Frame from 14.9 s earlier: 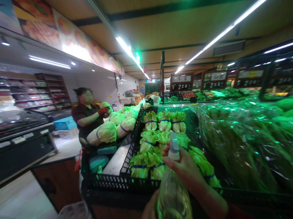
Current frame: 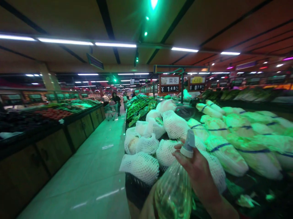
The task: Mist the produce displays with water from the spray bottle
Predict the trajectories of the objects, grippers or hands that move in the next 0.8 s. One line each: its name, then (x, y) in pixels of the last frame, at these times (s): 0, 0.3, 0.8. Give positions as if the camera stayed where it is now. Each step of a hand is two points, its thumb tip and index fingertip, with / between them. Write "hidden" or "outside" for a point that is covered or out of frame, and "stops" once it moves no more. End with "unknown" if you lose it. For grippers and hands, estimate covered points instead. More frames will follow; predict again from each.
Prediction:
clear plastic spray bottle: (177, 178) (166, 165) (152, 154)
right hand: (175, 151)/(177, 146) (166, 141)/(169, 138) (144, 131)/(148, 127)

